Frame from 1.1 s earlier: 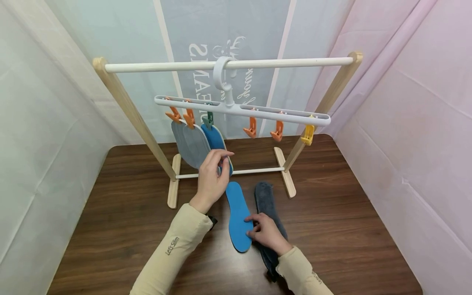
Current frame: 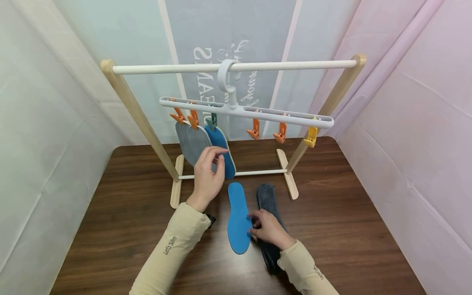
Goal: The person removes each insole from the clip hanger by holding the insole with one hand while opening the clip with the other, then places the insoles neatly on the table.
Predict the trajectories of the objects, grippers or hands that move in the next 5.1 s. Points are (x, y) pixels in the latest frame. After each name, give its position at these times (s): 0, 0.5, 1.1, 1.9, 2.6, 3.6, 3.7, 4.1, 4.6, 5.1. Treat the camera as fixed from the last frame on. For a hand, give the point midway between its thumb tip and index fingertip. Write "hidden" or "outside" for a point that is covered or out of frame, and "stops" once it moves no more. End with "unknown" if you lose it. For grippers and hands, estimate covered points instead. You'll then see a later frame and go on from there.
blue insole: (221, 144) (221, 144) (221, 144) (219, 150) (219, 154) (222, 165) (222, 166) (223, 168) (225, 168) (230, 173)
left hand: (228, 154) (225, 153) (218, 152) (217, 155) (214, 153) (214, 129) (214, 127) (214, 124) (217, 123) (217, 121)
right hand: (252, 226) (249, 204) (240, 176) (230, 165) (229, 167) (229, 178) (229, 178) (230, 179) (230, 178) (237, 185)

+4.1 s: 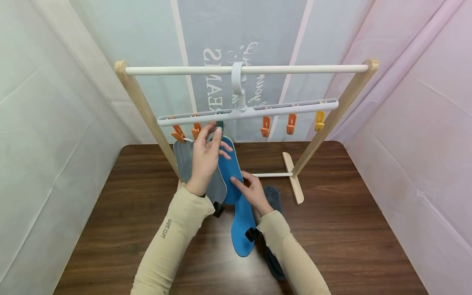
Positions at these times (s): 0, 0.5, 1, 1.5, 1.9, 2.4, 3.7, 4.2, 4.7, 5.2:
blue insole: (229, 169) (231, 170) (236, 175) (243, 180) (247, 192) (250, 207) (244, 223) (244, 224) (244, 224) (239, 226)
left hand: (221, 125) (224, 124) (225, 122) (225, 126) (226, 126) (226, 127) (231, 141) (234, 145) (232, 148) (221, 151)
right hand: (235, 180) (235, 179) (242, 187) (250, 190) (253, 199) (256, 209) (255, 217) (256, 219) (252, 225) (246, 211)

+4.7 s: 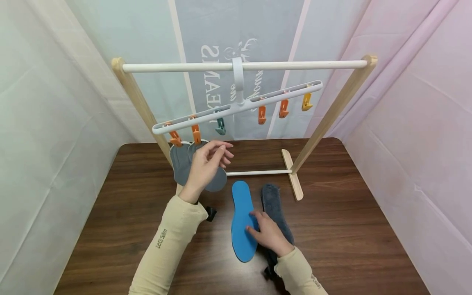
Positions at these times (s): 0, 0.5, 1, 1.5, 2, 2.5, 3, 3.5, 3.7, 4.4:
light gray insole: (218, 178) (218, 178) (218, 178) (206, 166) (201, 170) (204, 173) (207, 175) (207, 176) (207, 177) (211, 180)
left hand: (231, 146) (220, 148) (203, 145) (197, 145) (192, 143) (194, 134) (196, 129) stops
right hand: (252, 223) (246, 208) (233, 185) (224, 178) (221, 181) (220, 184) (221, 186) (221, 188) (221, 189) (224, 193)

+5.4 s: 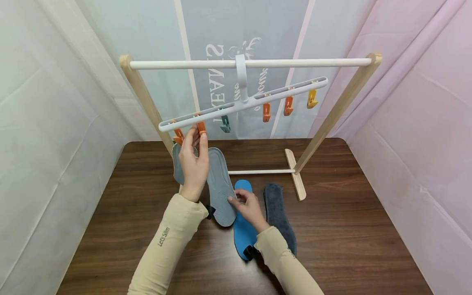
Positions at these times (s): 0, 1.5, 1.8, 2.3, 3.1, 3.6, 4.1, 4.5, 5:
light gray insole: (221, 187) (210, 214) (209, 215) (210, 217) stops
left hand: (204, 129) (202, 141) (201, 144) (188, 144) (181, 146) (173, 147) (169, 144) (169, 142) (171, 138)
right hand: (232, 198) (224, 223) (225, 222) (225, 219) (226, 221) (217, 206) (205, 183) (197, 175) (195, 180)

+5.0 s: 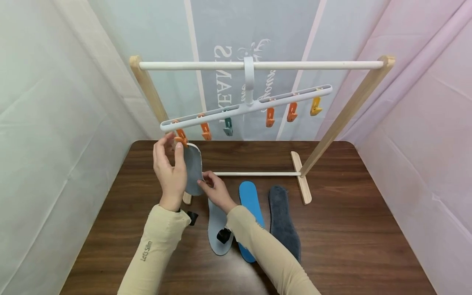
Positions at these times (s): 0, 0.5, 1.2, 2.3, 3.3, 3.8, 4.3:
light gray insole: (192, 170) (193, 172) (193, 175) (204, 191) (213, 208) (216, 211) (216, 213)
white clip hanger: (249, 107) (246, 106) (247, 105) (242, 107) (238, 106) stops
left hand: (178, 138) (182, 135) (180, 131) (177, 134) (172, 132) (169, 128) (169, 129)
right hand: (200, 180) (201, 183) (203, 189) (216, 203) (225, 216) (228, 221) (228, 219)

